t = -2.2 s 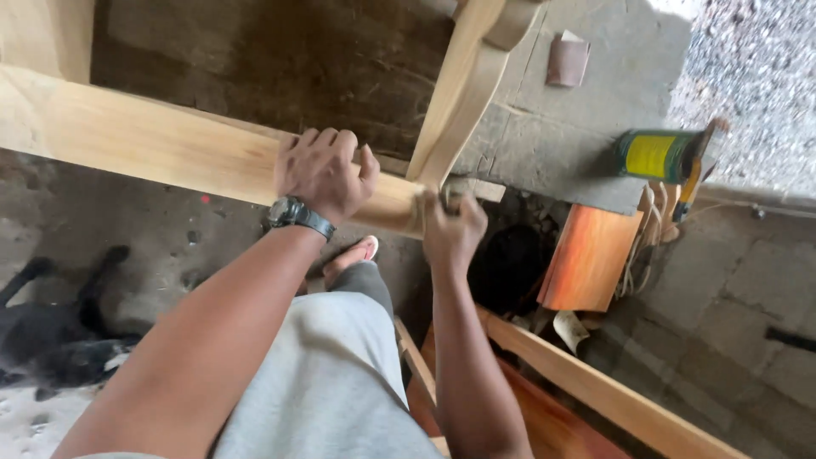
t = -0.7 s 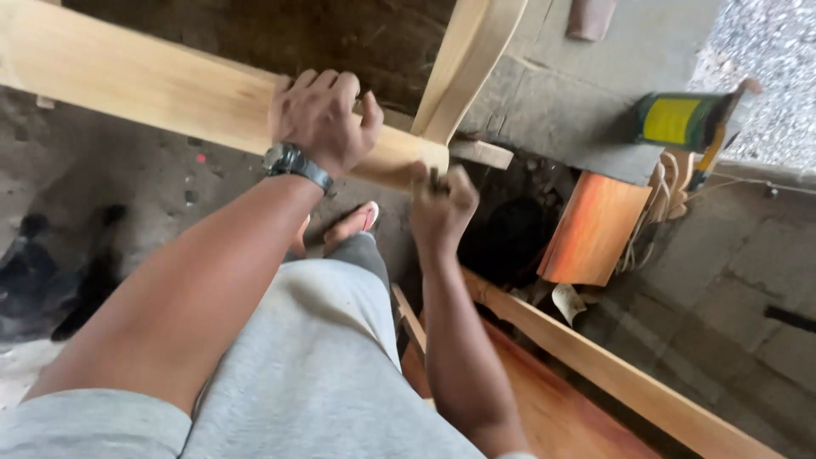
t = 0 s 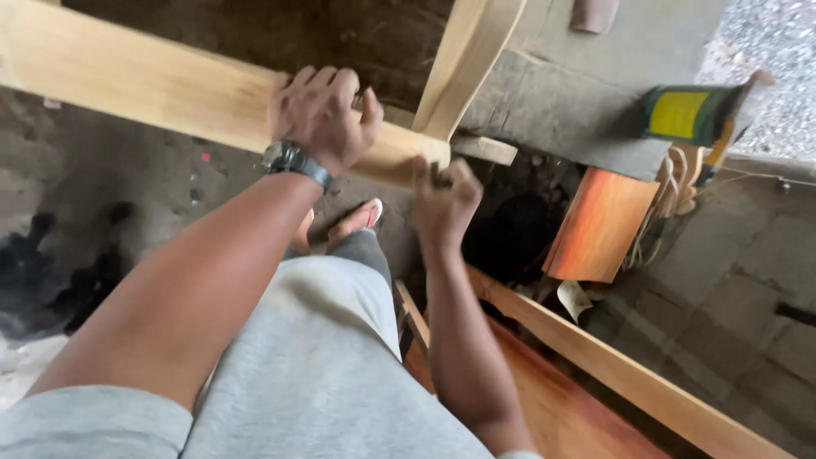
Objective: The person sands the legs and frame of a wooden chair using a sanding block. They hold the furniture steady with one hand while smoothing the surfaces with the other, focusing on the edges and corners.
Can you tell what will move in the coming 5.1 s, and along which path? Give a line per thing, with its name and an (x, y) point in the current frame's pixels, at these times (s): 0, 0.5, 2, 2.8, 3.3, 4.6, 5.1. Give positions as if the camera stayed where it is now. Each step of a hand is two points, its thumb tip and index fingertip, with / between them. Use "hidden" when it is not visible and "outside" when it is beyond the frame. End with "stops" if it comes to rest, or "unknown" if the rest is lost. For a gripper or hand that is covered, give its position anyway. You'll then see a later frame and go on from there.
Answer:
small dark sanding block: (437, 175) (445, 130) (448, 169) (448, 188) (460, 164) (452, 177) (453, 163)
right hand: (421, 155)/(436, 189) (423, 128)/(434, 145) (434, 152)/(447, 185) (435, 168)/(445, 205) (446, 150)/(453, 181) (438, 160)/(444, 193) (435, 146)/(448, 177)

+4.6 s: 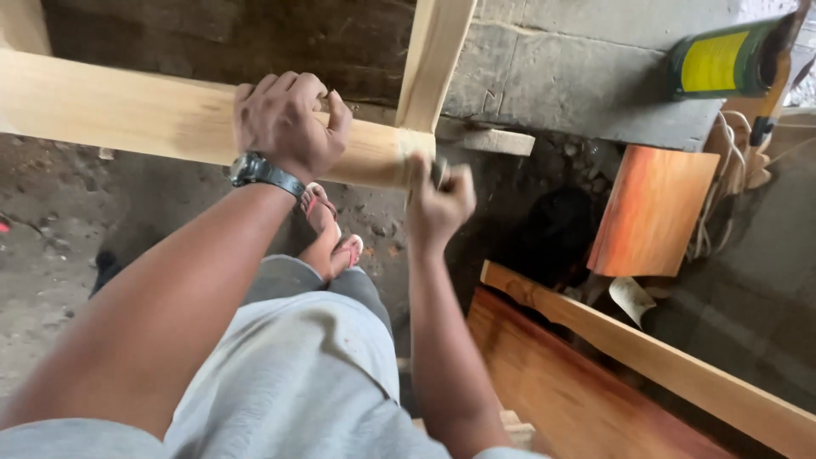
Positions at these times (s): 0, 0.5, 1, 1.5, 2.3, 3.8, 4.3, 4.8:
small dark sanding block: (437, 172) (439, 156) (442, 142) (436, 186) (445, 155) (536, 3) (546, 30) (538, 21)
unfinished wooden chair frame: (191, 121) (197, 129) (197, 117) (188, 112) (190, 117) (315, 84) stops
left hand: (329, 99)/(320, 106) (331, 101)/(320, 105) (333, 94)/(326, 105) (330, 94)/(322, 104) (339, 105)/(325, 109) (449, 50)/(456, 22) (451, 53)/(460, 30) (452, 50)/(457, 32)
right hand: (419, 155)/(433, 190) (417, 142)/(437, 173) (432, 128)/(438, 153) (438, 168)/(429, 187) (440, 131)/(445, 159) outside/(542, 9) (538, 4)/outside (524, 0)/(530, 31)

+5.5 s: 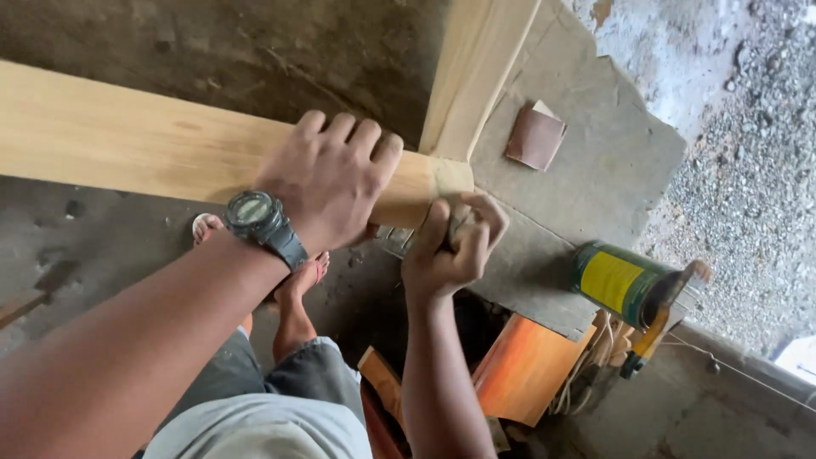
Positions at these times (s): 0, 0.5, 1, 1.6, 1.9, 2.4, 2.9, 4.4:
small dark sanding block: (455, 224) (461, 171) (463, 231) (484, 172) (481, 208) (475, 186) (440, 249) (478, 219)
unfinished wooden chair frame: (191, 149) (196, 151) (186, 149) (199, 142) (201, 151) (209, 149) (210, 154) (191, 156)
left hand: (365, 172)/(379, 159) (372, 167)/(390, 141) (357, 176)/(387, 146) (364, 165)/(386, 138) (361, 172)/(387, 140) (359, 176)/(388, 140) (362, 202)/(385, 140) (355, 186)/(384, 151)
right hand: (441, 199)/(445, 239) (449, 147)/(461, 181) (461, 208)/(466, 228) (474, 149)/(496, 195) (483, 181)/(472, 206) (471, 159)/(488, 204) (443, 224)/(461, 258) (463, 214)/(473, 242)

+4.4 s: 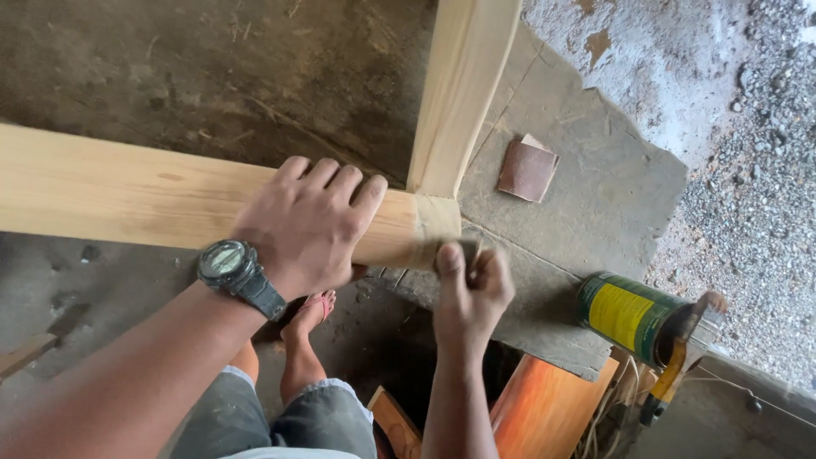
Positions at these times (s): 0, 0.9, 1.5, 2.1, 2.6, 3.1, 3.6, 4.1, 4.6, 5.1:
small dark sanding block: (465, 255) (471, 233) (467, 202) (449, 250) (438, 210) (429, 244) (431, 234) (434, 205) (432, 259) (439, 213)
unfinished wooden chair frame: (172, 199) (180, 196) (174, 196) (155, 187) (157, 177) (152, 178) (139, 188) (179, 188) (163, 184) (152, 178)
left hand: (340, 224)/(368, 189) (338, 213)/(368, 186) (338, 214)/(370, 181) (348, 220)/(374, 179) (353, 237)/(367, 174) (356, 241)/(368, 176) (362, 261)/(364, 187) (347, 197)/(374, 167) (356, 229)/(365, 172) (361, 216)/(370, 170)
right hand: (449, 251)/(463, 279) (454, 215)/(467, 245) (448, 189)/(461, 210) (444, 234)/(461, 263) (445, 187)/(451, 216) (437, 234)/(442, 257) (440, 212)/(451, 251) (444, 182)/(453, 220) (443, 241)/(452, 278) (448, 186)/(464, 212)

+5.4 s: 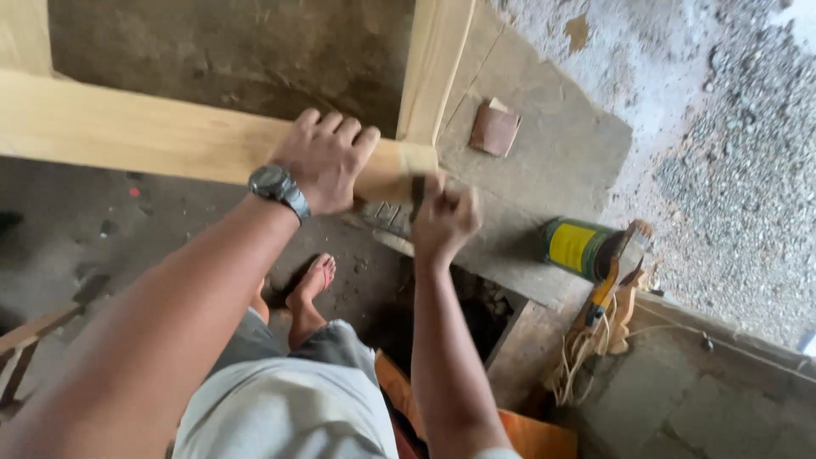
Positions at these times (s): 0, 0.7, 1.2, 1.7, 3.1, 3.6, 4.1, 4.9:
small dark sanding block: (425, 193) (424, 198) (424, 166) (415, 150) (430, 172) (427, 176) (422, 201) (425, 192)
left hand: (349, 170)/(367, 139) (347, 162)/(371, 139) (354, 183)/(369, 134) (362, 184)/(372, 133) (353, 154)/(369, 137) (353, 160)/(371, 136) (354, 167)/(372, 134) (348, 160)/(375, 129)
right hand: (438, 177)/(443, 204) (438, 183)/(438, 207) (432, 148)/(438, 171) (425, 130)/(432, 154) (444, 143)/(444, 163) (439, 150)/(444, 179) (434, 177)/(439, 206) (436, 169)/(441, 197)

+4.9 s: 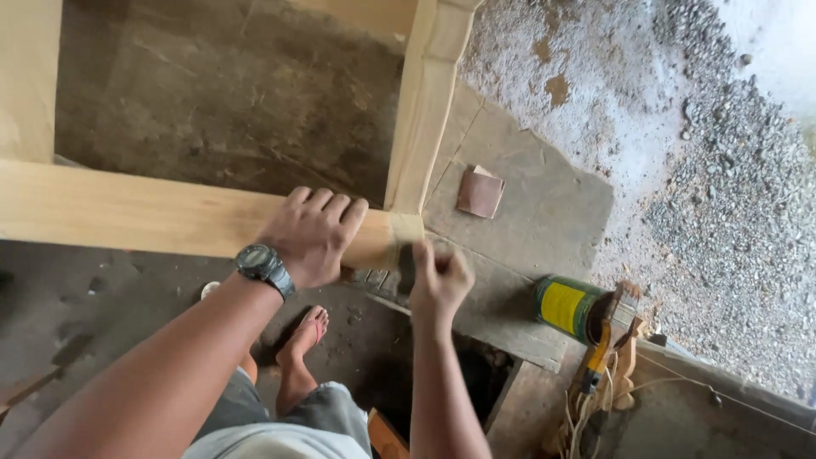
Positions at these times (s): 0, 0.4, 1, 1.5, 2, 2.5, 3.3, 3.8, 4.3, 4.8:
small dark sanding block: (412, 261) (410, 252) (404, 262) (397, 268) (413, 350) (418, 358) (483, 270) (397, 240) (390, 229) (375, 219)
left hand: (336, 233)/(362, 203) (337, 232)/(359, 205) (347, 239)/(358, 204) (348, 259)/(357, 205) (354, 273)/(362, 205) (365, 290)/(392, 235) (331, 266)/(339, 228) (195, 192)/(163, 171) (156, 158)/(143, 172) (150, 162)/(145, 178)
right hand: (422, 239)/(428, 265) (424, 227)/(427, 256) (412, 239)/(428, 270) (404, 247)/(411, 280) (421, 323)/(426, 352) (420, 364)/(420, 351) (483, 271)/(482, 259) (386, 252)/(368, 240) (379, 240)/(362, 229) (350, 234)/(347, 210)

